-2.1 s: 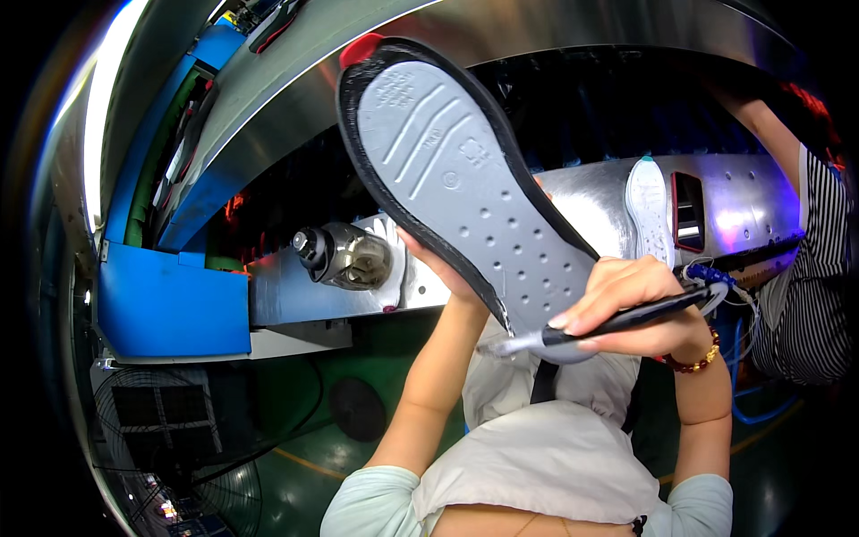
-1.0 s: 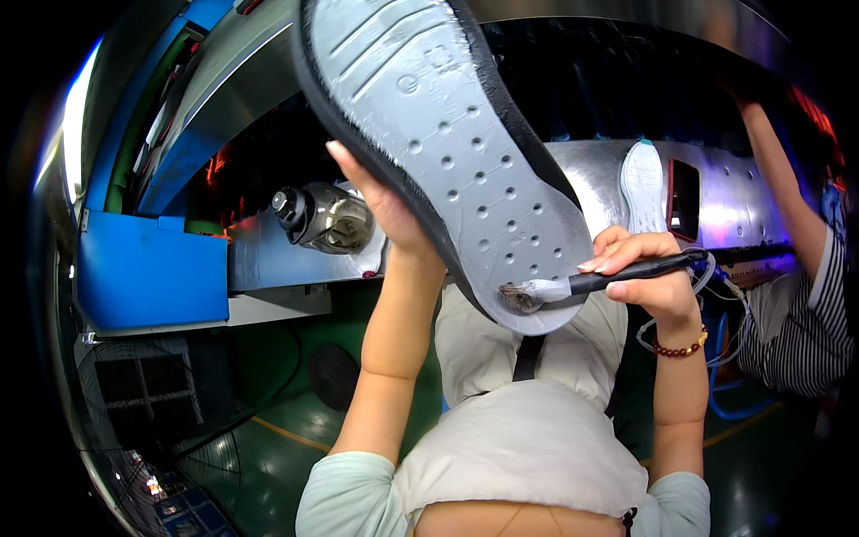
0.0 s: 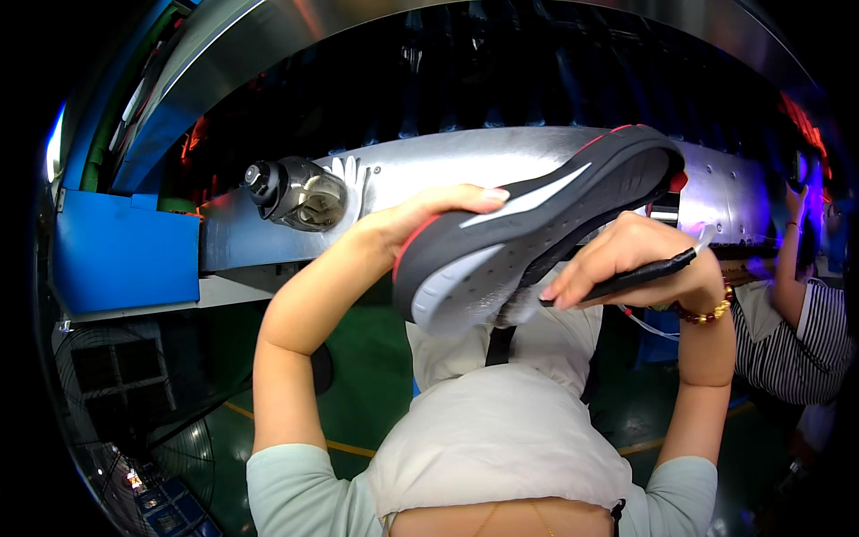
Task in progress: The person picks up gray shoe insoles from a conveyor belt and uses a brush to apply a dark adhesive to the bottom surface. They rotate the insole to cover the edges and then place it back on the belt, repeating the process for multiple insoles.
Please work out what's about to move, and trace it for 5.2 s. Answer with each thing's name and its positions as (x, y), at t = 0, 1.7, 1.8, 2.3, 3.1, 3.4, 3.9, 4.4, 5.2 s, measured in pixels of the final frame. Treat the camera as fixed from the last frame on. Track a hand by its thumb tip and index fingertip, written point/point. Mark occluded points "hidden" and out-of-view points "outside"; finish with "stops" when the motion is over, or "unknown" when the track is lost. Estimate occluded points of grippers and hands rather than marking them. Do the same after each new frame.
gray shoe sole with black rim and red toe tab: (537, 228) hidden hidden (489, 189) (497, 187) (469, 179) (449, 188) (441, 211) outside
black-handled glue brush with feed tube: (604, 285) (634, 229) (585, 228) (552, 244) (638, 149) (647, 143) (651, 199) (648, 209) (648, 219)
right hand: (587, 314)/(569, 302) (643, 252)/(633, 226) (586, 235)/(575, 213) (535, 233)/(533, 215) (615, 147)/(616, 137) (655, 160)/(649, 144) (660, 203)/(657, 191) (658, 212)/(654, 202) (658, 222)/(657, 212)

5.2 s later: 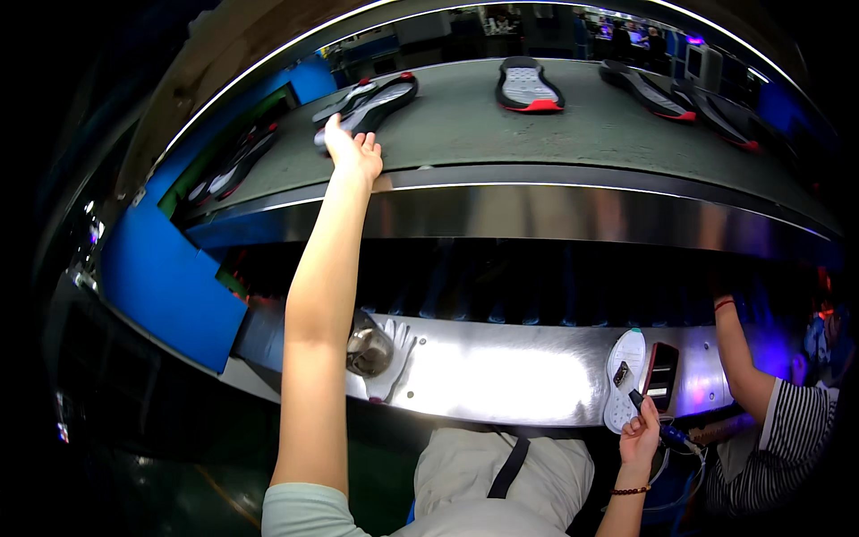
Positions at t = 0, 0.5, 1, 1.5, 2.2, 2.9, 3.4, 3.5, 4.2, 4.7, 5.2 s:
gray shoe sole with black rim and red toe tab: (369, 111) (371, 131) stops
gray shoe sole with black rim and red toe tab: (528, 85) (528, 82) (515, 180) (445, 287) (529, 385) (497, 368) (524, 392) (522, 387) (494, 347) (480, 329) (513, 311)
black-handled glue brush with feed tube: (638, 401) (635, 417) (633, 393) (642, 406) (587, 366) (559, 448) (565, 416) (577, 396) (582, 413) (597, 442) (597, 426)
left hand: (341, 111)/(354, 129) (535, 119)/(521, 105) (442, 198)/(458, 188) (378, 404)/(418, 345) (461, 345)/(523, 338) (446, 344)/(501, 334) (458, 354)/(523, 340) (456, 354)/(515, 337) (412, 329)/(460, 294) (393, 310)/(438, 275) (397, 260)/(485, 248)
right hand: (645, 403)/(646, 395) (635, 415)/(637, 407) (635, 394)/(638, 382) (641, 406)/(645, 398) (582, 368)/(582, 353) (540, 445)/(538, 435) (547, 419)/(544, 405) (559, 409)/(556, 395) (567, 435)/(566, 421) (587, 452)/(586, 440) (603, 438)/(603, 422)

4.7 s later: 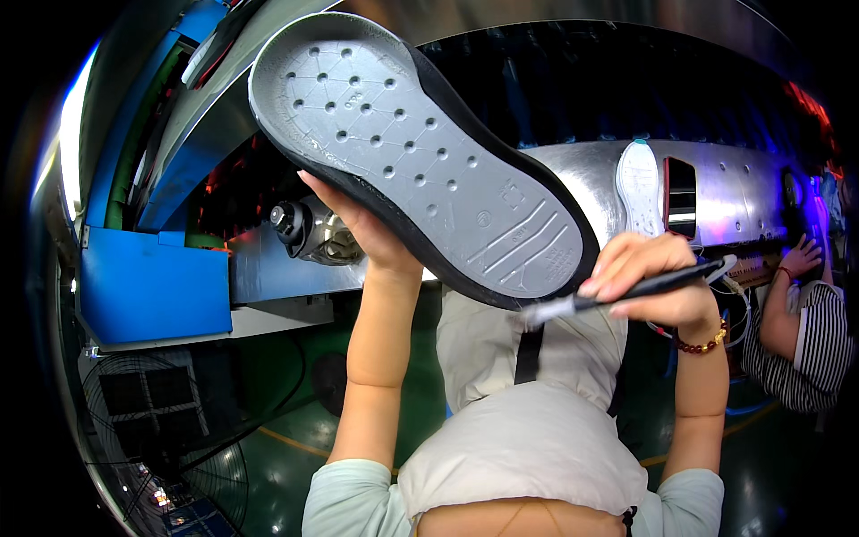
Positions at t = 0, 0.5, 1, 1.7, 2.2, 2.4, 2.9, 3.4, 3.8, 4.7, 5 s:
gray shoe sole with black rim and red toe tab: (423, 164) (442, 119) (428, 108) (477, 95) (494, 94) (538, 123) (553, 246) (541, 255) (511, 242) (525, 209) (533, 209)
black-handled glue brush with feed tube: (620, 291) (616, 268) (553, 316) (531, 321) (560, 332) (571, 268) (617, 293) (643, 291) (645, 320) (602, 197) (593, 169)
left hand: (304, 181)/(356, 120) (277, 121)/(372, 54) (333, 240)/(379, 168) (353, 233)/(399, 165) (353, 207)/(396, 155) (379, 184)/(438, 152) (495, 207)/(534, 217) (455, 223)/(494, 222) (377, 201)/(438, 190) (463, 193)/(528, 181) (457, 197)/(531, 174)
right hand: (610, 306)/(604, 289) (627, 286)/(623, 261) (560, 329)/(559, 305) (544, 333)/(542, 307) (555, 350)/(544, 332) (569, 303)/(560, 282) (596, 315)/(585, 305) (624, 308)/(613, 301) (636, 335)/(628, 323) (600, 202)/(595, 182) (588, 173)/(584, 153)

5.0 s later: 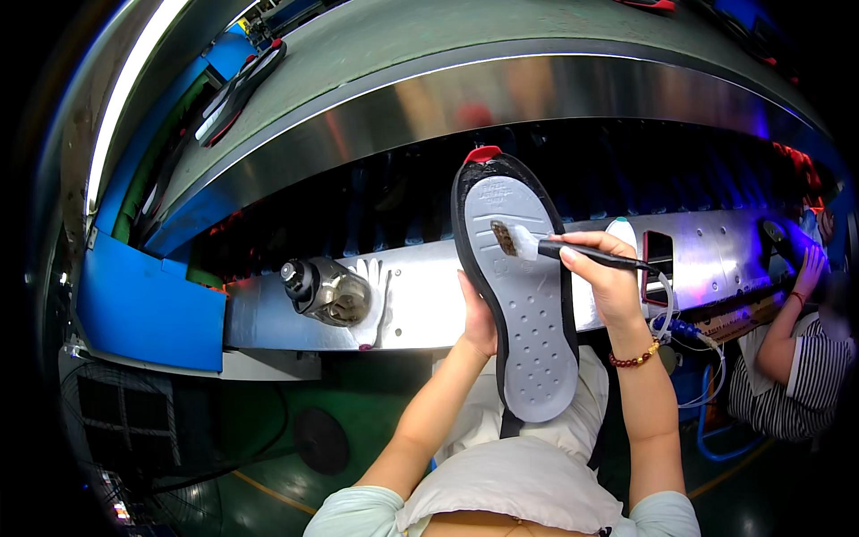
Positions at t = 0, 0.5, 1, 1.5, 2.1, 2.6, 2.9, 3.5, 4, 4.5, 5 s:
gray shoe sole with black rim and red toe tab: (518, 286) (492, 274) (514, 289) (470, 264) (424, 251) (415, 250) (443, 215) (548, 291) (536, 329) (515, 331) (510, 328)
black-handled glue brush with feed tube: (570, 251) (542, 348) (567, 315) (579, 312) (586, 340) (581, 373) (567, 344) (583, 382) (591, 360) (625, 344) (641, 330)
left hand: (451, 273)/(518, 255) (439, 265)/(498, 249) (442, 273)/(515, 250) (394, 271)/(444, 222) (337, 269)/(407, 194) (317, 262)/(388, 190) (345, 261)/(421, 206) (510, 278)/(533, 289) (528, 307)/(536, 320) (465, 314)/(476, 319) (425, 332)/(463, 327)
right hand: (566, 255)/(563, 237) (532, 344)/(531, 336) (544, 321)/(539, 304) (562, 336)/(556, 319) (573, 362)/(570, 345) (576, 390)/(570, 376) (578, 355)/(573, 333) (574, 401)/(566, 393) (587, 381)/(575, 378) (614, 356)/(605, 347) (634, 347)/(625, 334)

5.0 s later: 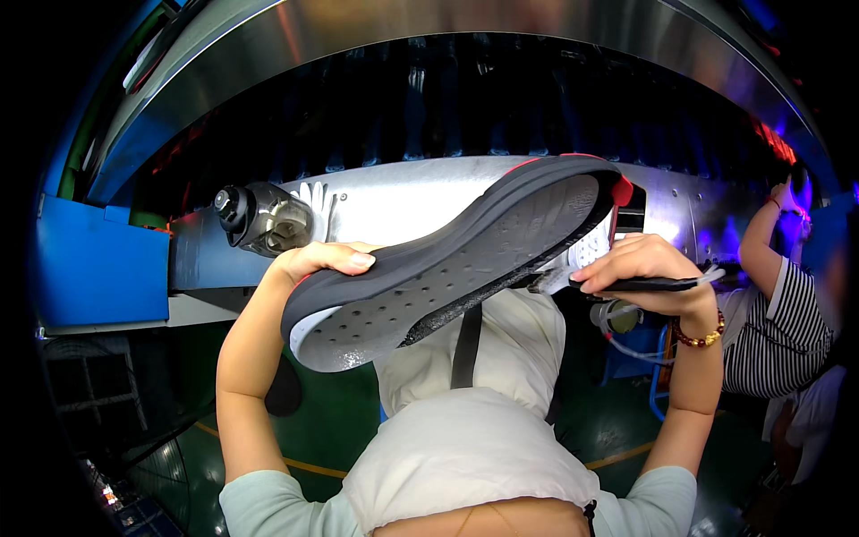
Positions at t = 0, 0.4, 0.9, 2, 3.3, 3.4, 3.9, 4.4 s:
gray shoe sole with black rim and red toe tab: (459, 264) (470, 227) (382, 91) outside outside outside outside outside
black-handled glue brush with feed tube: (611, 283) (588, 204) (617, 252) (606, 260) (617, 264) (616, 267) (610, 262) (618, 274)
left hand: (360, 266)/(405, 260) (405, 241)/(445, 241) (250, 124)/(306, 94) outside outside outside outside outside
right hand: (601, 302)/(592, 285) (576, 208)/(569, 196) (632, 270)/(626, 252) (613, 263)/(612, 251) (621, 265)/(621, 257) (620, 267)/(620, 258) (615, 264)/(615, 256) (624, 276)/(624, 267)

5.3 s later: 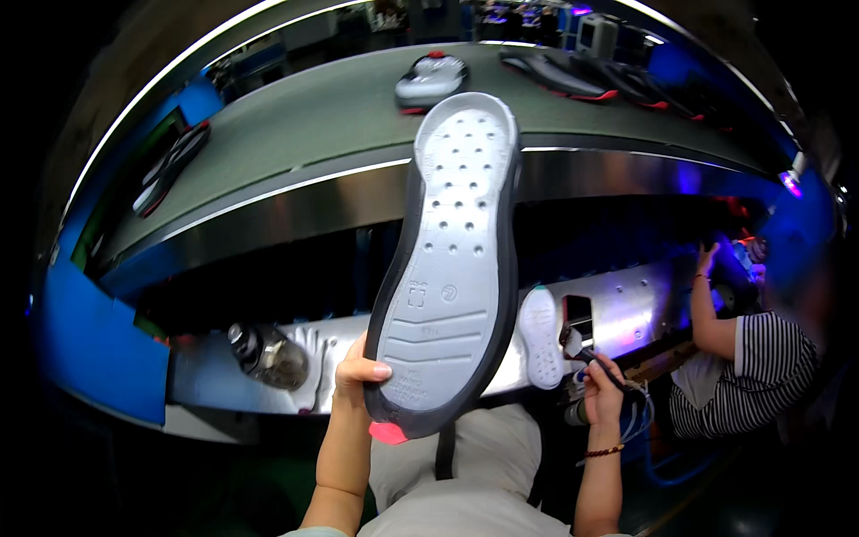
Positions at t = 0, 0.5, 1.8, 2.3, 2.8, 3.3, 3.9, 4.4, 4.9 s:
gray shoe sole with black rim and red toe tab: (450, 266) (387, 359) (431, 375) (412, 360) (375, 332) (347, 325) (338, 304) (420, 275) (410, 274)
black-handled glue brush with feed tube: (595, 361) (522, 351) (478, 328) (477, 376) (486, 364) (499, 412) (510, 415) (482, 388) (472, 406)
left hand: (381, 367)/(404, 315) (329, 340)/(388, 312) (354, 339)/(412, 313) (338, 337)/(390, 304) (296, 336)/(365, 268) (264, 340)/(315, 274) (248, 320)/(292, 258) (312, 368)/(376, 308) (334, 330)/(371, 299)
right hand: (593, 365)/(599, 353) (529, 358)/(524, 339) (465, 350)/(457, 333) (466, 388)/(457, 373) (475, 391)/(468, 376) (490, 417)/(484, 410) (502, 425)/(494, 415) (492, 397)/(490, 380) (469, 417)/(463, 403)

